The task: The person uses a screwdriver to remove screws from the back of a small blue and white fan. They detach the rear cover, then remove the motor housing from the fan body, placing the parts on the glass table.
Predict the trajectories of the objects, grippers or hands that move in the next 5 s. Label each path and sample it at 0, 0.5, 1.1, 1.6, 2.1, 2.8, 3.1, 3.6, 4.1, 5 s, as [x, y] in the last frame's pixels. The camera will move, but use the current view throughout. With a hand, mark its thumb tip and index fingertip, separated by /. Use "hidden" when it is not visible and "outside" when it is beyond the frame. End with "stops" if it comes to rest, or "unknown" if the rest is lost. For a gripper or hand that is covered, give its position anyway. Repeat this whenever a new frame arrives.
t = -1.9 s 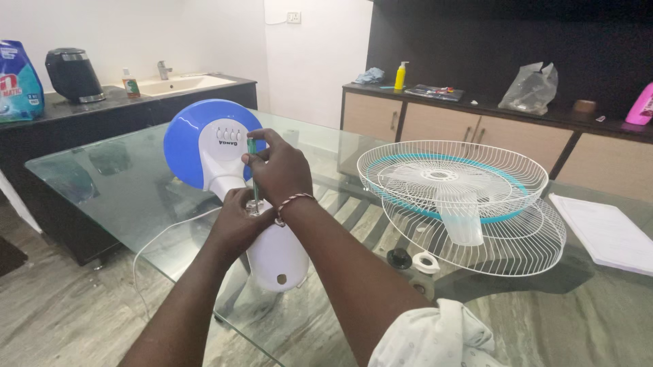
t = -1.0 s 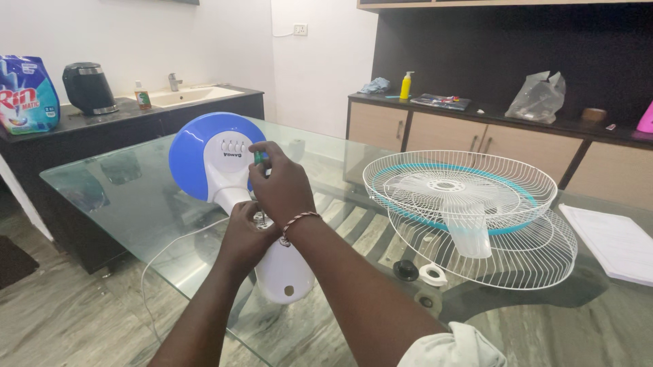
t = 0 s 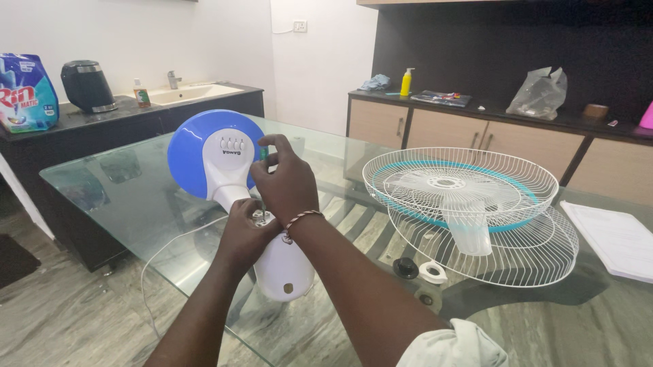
right hand: [258, 166]/[264, 146] [254, 160]/[256, 145] [255, 165]/[259, 146] [251, 172]/[253, 149] [247, 169]/[259, 143] [252, 172]/[266, 145] [260, 176]/[274, 138] [252, 178]/[267, 138] [248, 178]/[263, 139] [258, 183]/[270, 137]

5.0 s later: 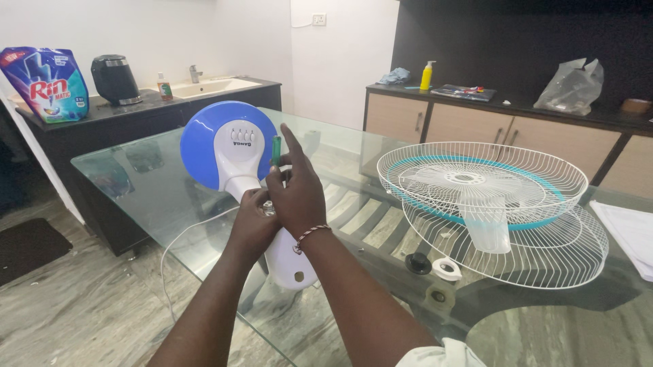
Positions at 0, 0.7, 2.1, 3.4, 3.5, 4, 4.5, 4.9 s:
blue and white fan body: [244, 186] [243, 185] [238, 187] [229, 187] stops
green-handled screwdriver: [276, 163] [275, 163] [243, 203] [237, 199] [238, 197] [243, 195] [240, 199] [238, 199]
left hand: [293, 211]/[279, 194] [292, 212]/[279, 199] [285, 214]/[282, 205] [283, 215]/[276, 199] [283, 214]/[276, 202] stops
right hand: [272, 173]/[285, 128] [265, 165]/[277, 138] [252, 203]/[261, 209] [254, 210]/[260, 202] [257, 208]/[261, 203] [265, 205]/[263, 203] [260, 206]/[258, 201] [260, 206]/[259, 199]

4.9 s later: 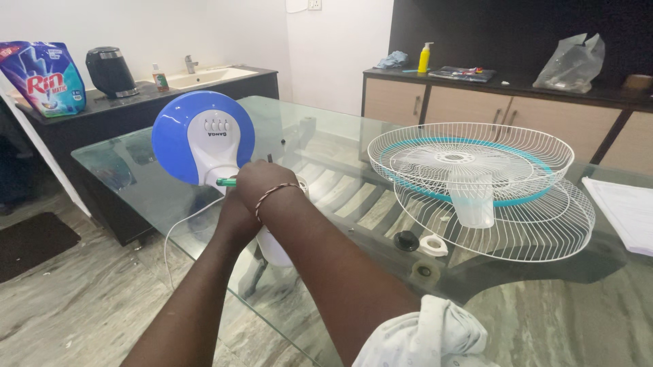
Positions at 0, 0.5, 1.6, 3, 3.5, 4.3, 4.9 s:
blue and white fan body: [221, 170] [221, 168] [232, 175] [231, 176] [250, 166] [301, 171] [306, 166]
green-handled screwdriver: [231, 183] [235, 178] [364, 215] stops
left hand: [278, 195]/[273, 187] [278, 193]/[273, 183] [268, 188]/[259, 185] [284, 181]/[264, 181] [281, 178]/[273, 177] [266, 177]/[258, 177] [259, 168]/[262, 166]
right hand: [252, 190]/[252, 183] [252, 184]/[252, 180] [353, 224]/[351, 219] [356, 222]/[356, 220] stops

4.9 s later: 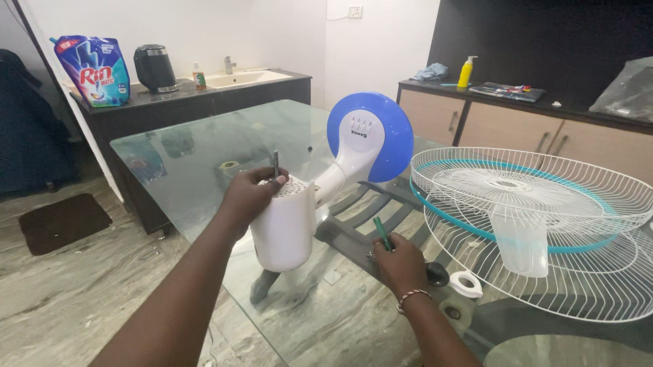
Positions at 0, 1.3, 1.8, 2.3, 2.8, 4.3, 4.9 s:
blue and white fan body: [333, 181] [349, 169] [351, 171] [355, 175] [349, 174] stops
green-handled screwdriver: [386, 240] [306, 158] [303, 160] [298, 161] [293, 155] [297, 156] [286, 157]
right hand: [377, 243]/[381, 244] [307, 160]/[322, 121] [307, 165]/[313, 127] [288, 163]/[303, 128] [286, 164]/[294, 125] [286, 158]/[294, 126] [277, 146]/[288, 129]

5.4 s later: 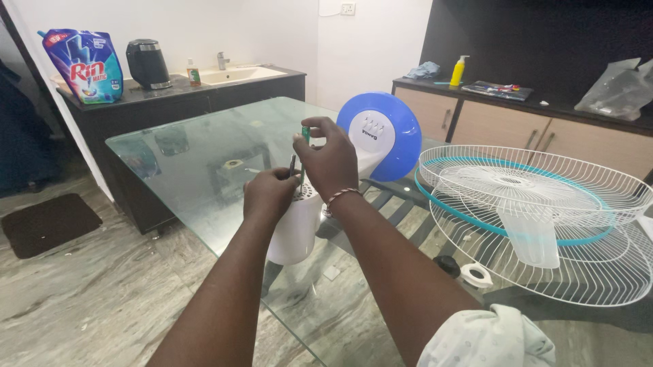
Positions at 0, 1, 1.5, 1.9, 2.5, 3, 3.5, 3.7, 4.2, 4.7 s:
blue and white fan body: [360, 165] [357, 164] [341, 169] [337, 179] [360, 152] [364, 163] stops
green-handled screwdriver: [305, 151] [294, 184] [332, 298] [332, 298] [323, 161] [318, 146] [317, 157] [317, 156] [311, 153] [309, 151]
right hand: [297, 138]/[306, 123] [299, 151]/[295, 146] [317, 192]/[317, 186] [322, 296]/[344, 281] [332, 158]/[316, 155] [308, 147]/[319, 138] [314, 161]/[327, 118] [315, 161]/[329, 122] [303, 155]/[312, 122] [308, 157]/[311, 124]

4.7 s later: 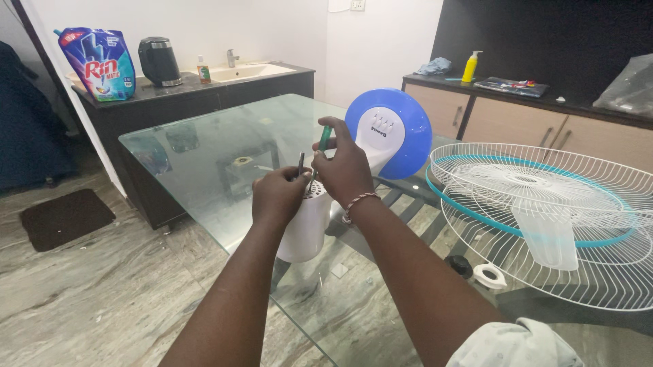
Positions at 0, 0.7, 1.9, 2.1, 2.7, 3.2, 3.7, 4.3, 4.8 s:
green-handled screwdriver: [320, 149] [319, 148] [322, 146] [320, 148] [317, 143] [322, 140] [321, 150] [348, 134] hidden
right hand: [319, 154]/[322, 122] [315, 143]/[326, 116] [311, 141]/[317, 123] [313, 141]/[319, 119] [313, 137]/[312, 115] [316, 137]/[318, 114] [314, 137]/[320, 119] [338, 129]/[339, 122] [308, 195]/[321, 188]

